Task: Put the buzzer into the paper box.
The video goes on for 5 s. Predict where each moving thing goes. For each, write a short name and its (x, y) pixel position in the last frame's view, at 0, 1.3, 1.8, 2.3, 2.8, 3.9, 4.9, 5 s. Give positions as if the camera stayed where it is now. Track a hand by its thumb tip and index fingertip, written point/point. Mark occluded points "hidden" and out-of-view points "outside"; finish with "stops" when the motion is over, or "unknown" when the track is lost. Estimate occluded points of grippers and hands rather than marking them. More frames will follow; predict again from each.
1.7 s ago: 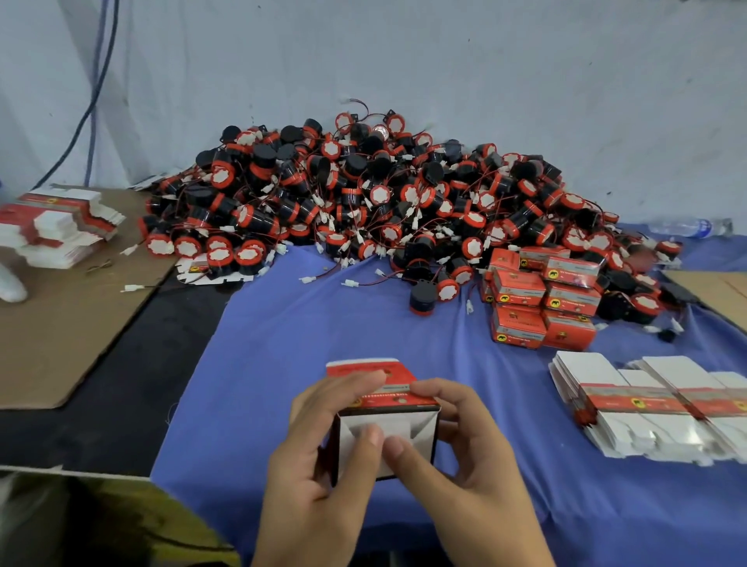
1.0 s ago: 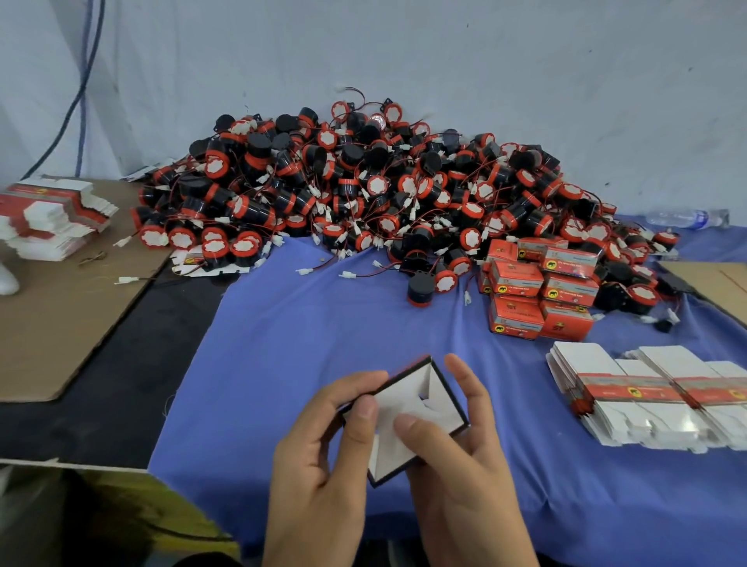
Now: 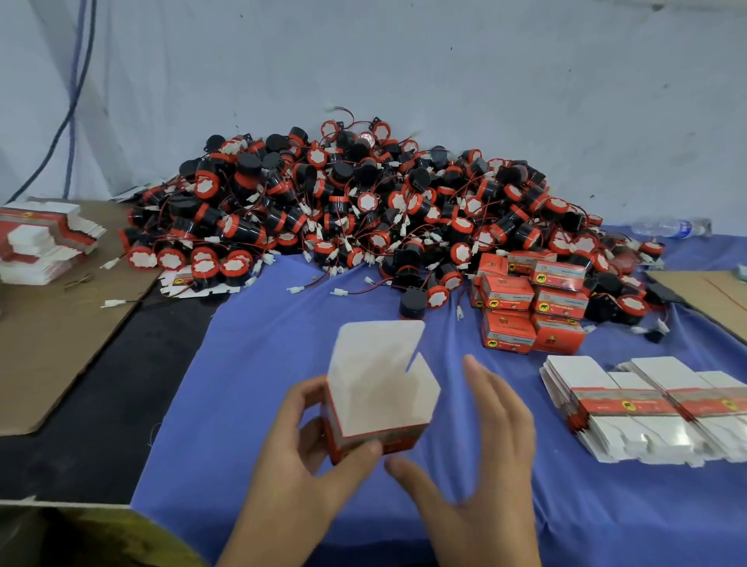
red and white paper box: (378, 409) (383, 429) (383, 429) (383, 429) (383, 429) (379, 410) (384, 404) (386, 406)
black and red wired buzzer: (412, 305) (408, 297) (398, 291) (362, 362) (382, 443) (372, 431) hidden hidden
left hand: (393, 463)/(352, 394) (395, 299)/(398, 299) (399, 285)/(391, 271) (383, 390)/(373, 344) (379, 427)/(383, 421) (351, 474)/(383, 451) (347, 477)/(371, 433) (347, 472)/(375, 433)
right hand: (382, 466)/(447, 367) (403, 314)/(407, 294) (412, 309)/(403, 289) (447, 315)/(448, 313) (409, 397)/(402, 421) (401, 390)/(402, 409) (354, 427)/(356, 428) (357, 422)/(359, 425)

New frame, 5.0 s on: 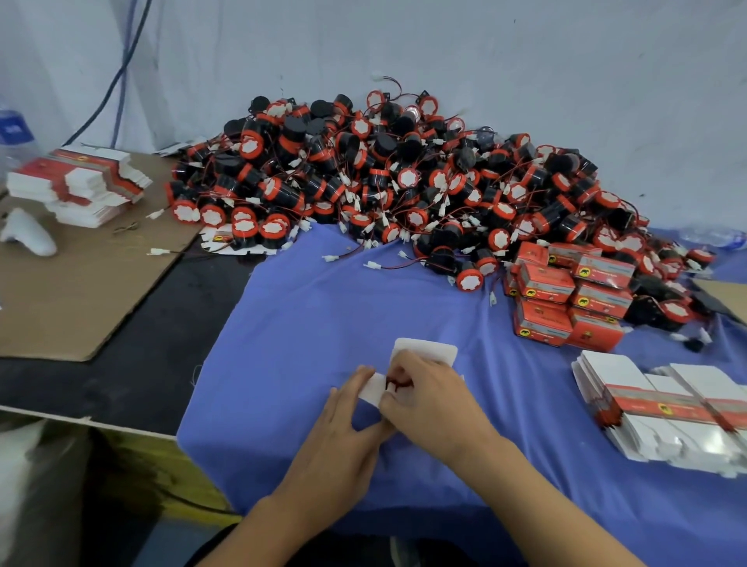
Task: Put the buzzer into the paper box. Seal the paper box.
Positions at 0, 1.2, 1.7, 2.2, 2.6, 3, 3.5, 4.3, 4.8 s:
red and white paper box: (411, 380) (419, 390) (423, 390) (423, 389) (426, 387) (430, 402) (443, 406) (423, 419) (427, 421)
black and red wired buzzer: hidden (415, 401) hidden hidden hidden (436, 409) (436, 409) hidden hidden
left hand: (376, 434)/(408, 400) (358, 455)/(413, 423) (360, 451)/(413, 423) (360, 456)/(411, 425) (365, 453)/(420, 426) (353, 462)/(393, 439) (421, 407)/(432, 398) (411, 427)/(424, 393) (414, 421)/(425, 391)
right hand: (392, 388)/(393, 391) (405, 385)/(424, 410) (401, 398)/(401, 416) (400, 398)/(401, 407) (404, 401)/(399, 414) (440, 399)/(435, 397) (472, 402)/(478, 378) (443, 435)/(442, 398) (451, 422)/(442, 395)

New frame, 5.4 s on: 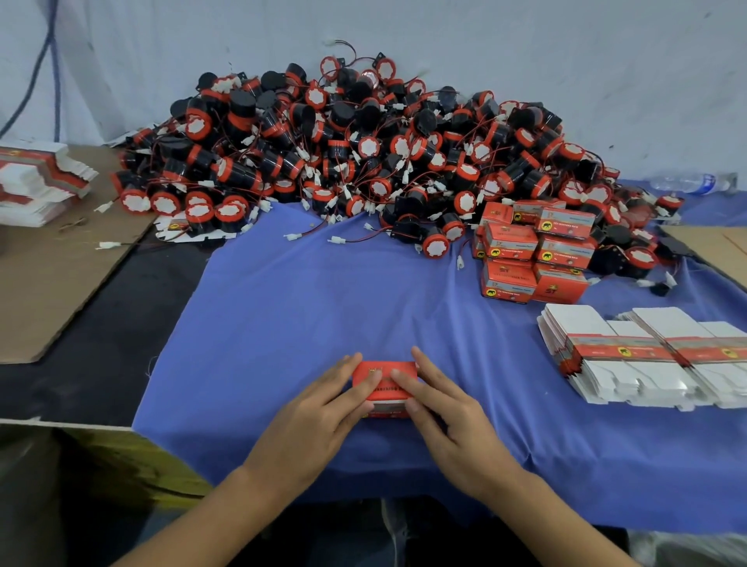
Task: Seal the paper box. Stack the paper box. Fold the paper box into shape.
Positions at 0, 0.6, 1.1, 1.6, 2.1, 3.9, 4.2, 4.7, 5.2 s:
red and white paper box: (385, 387) (386, 379) (509, 273) (520, 252) stops
red and white paper box: (619, 350) (619, 350) (619, 350) (619, 350) (627, 345) (376, 371) (347, 378) (358, 381) (336, 378)
left hand: (366, 406)/(376, 372) (377, 425)/(362, 387) (485, 303)/(505, 262) (498, 274)/(493, 237) (622, 327)/(625, 299) unknown
right hand: (407, 403)/(392, 370) (416, 416)/(426, 364) (504, 308)/(544, 264) (513, 281)/(532, 253) (633, 345)/(626, 307) (449, 386)/(408, 309) (385, 366)/(371, 332) (390, 364)/(375, 351) (366, 408)/(366, 334)

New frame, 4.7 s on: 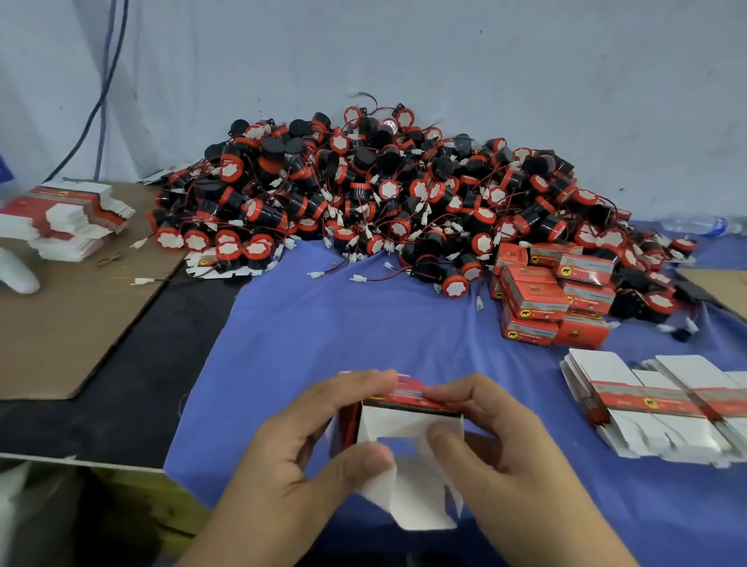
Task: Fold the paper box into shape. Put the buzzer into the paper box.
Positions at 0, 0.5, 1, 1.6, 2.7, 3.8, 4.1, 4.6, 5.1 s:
red and white paper box: (403, 438) (383, 435) (398, 431) (406, 424) (409, 424) (430, 450) (435, 434) (406, 405) (395, 408)
left hand: (397, 462)/(396, 381) (367, 435)/(364, 387) (392, 423)/(393, 415) (393, 443)/(370, 418) (394, 455)/(402, 450) (399, 442)/(395, 412) (415, 454)/(387, 385) (390, 431)/(372, 378) (353, 332)/(362, 311)
right hand: (432, 421)/(419, 409) (414, 468)/(416, 397) (430, 443)/(450, 420) (416, 558)/(449, 385) (384, 469)/(444, 409) (413, 462)/(446, 396) (389, 486)/(445, 367) (434, 450)/(430, 407) (455, 351)/(469, 328)

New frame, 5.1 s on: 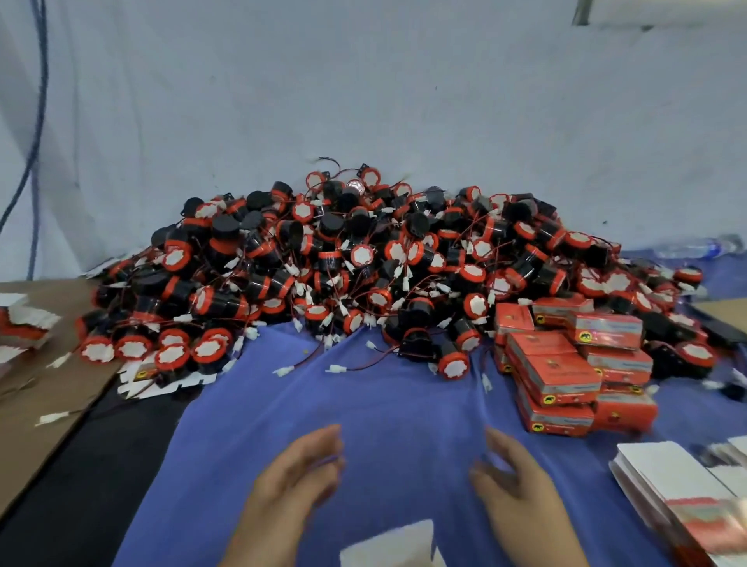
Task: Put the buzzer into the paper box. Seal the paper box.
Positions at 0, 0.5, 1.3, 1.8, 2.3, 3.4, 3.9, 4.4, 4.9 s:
red and white paper box: (393, 549) (393, 549) (393, 549) (393, 549) outside (388, 557) outside outside outside
black and red wired buzzer: (453, 364) (463, 359) (389, 531) outside outside hidden outside hidden hidden
left hand: (329, 475)/(338, 441) (442, 354)/(442, 346) outside/(414, 486) outside outside outside outside outside outside
right hand: (472, 473)/(484, 433) (446, 356)/(471, 334) (538, 415)/(526, 439) (455, 546)/outside (395, 547)/outside outside (469, 556)/(463, 553) outside outside

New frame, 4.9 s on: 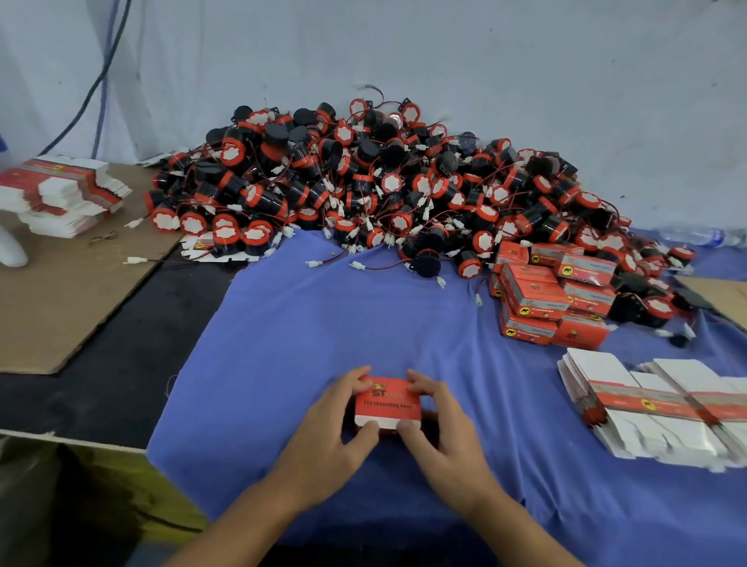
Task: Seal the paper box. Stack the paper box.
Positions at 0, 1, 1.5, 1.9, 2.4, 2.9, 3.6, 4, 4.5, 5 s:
red and white paper box: (388, 404) (392, 396) (389, 398) (399, 388) (529, 265) (546, 256) stops
red and white paper box: (641, 401) (641, 401) (641, 401) (641, 401) (641, 401) (641, 401) (615, 382) (598, 340) (436, 321) (367, 359)
left hand: (376, 421)/(372, 369) (363, 428)/(372, 392) (364, 425)/(382, 385) (377, 397)/(375, 358) (512, 259)/(521, 252) (524, 260)/(540, 247) (614, 382)/(592, 361) (569, 328)/(567, 317) (438, 404)/(407, 294) (351, 413)/(346, 295)
right hand: (403, 420)/(405, 386) (404, 418)/(392, 388) (413, 412)/(410, 410) (419, 407)/(421, 384) (521, 283)/(550, 247) (553, 281)/(575, 249) (634, 380)/(635, 368) (605, 321)/(624, 343) (471, 286)/(427, 296) (394, 366)/(375, 316)

